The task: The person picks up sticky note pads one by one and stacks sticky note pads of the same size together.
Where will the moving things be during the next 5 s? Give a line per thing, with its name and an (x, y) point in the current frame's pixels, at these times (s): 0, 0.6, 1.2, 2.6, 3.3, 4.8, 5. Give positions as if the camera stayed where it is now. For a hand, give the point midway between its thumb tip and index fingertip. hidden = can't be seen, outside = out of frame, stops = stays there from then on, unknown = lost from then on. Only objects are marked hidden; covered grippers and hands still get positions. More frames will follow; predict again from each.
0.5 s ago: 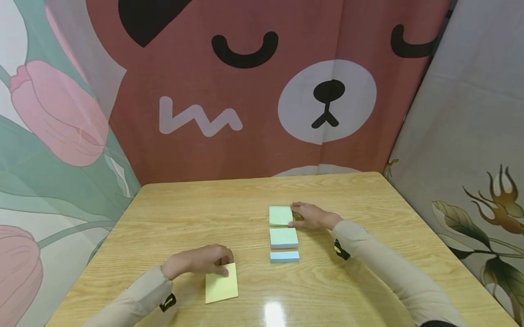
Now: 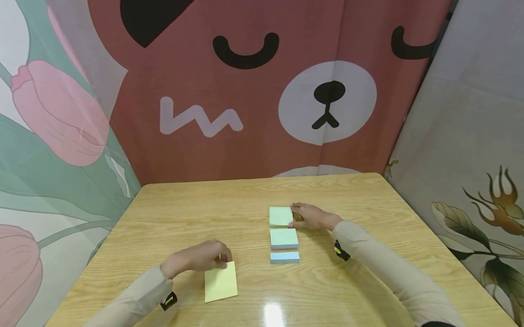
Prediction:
yellow square sticky note pad: (220, 282) (220, 282) (227, 279) (248, 262) (258, 245) (267, 216) (266, 214)
left hand: (230, 268) (229, 267) (237, 263) (252, 246) (258, 228) (259, 206) (259, 205)

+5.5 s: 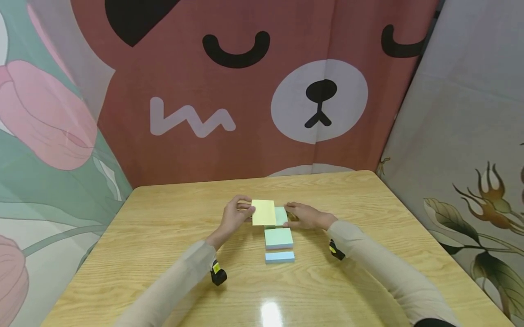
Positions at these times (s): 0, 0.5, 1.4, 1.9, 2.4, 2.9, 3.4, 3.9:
yellow square sticky note pad: (264, 213) (265, 210) (271, 214) (273, 214) stops
left hand: (256, 206) (258, 205) (264, 209) (267, 212) stops

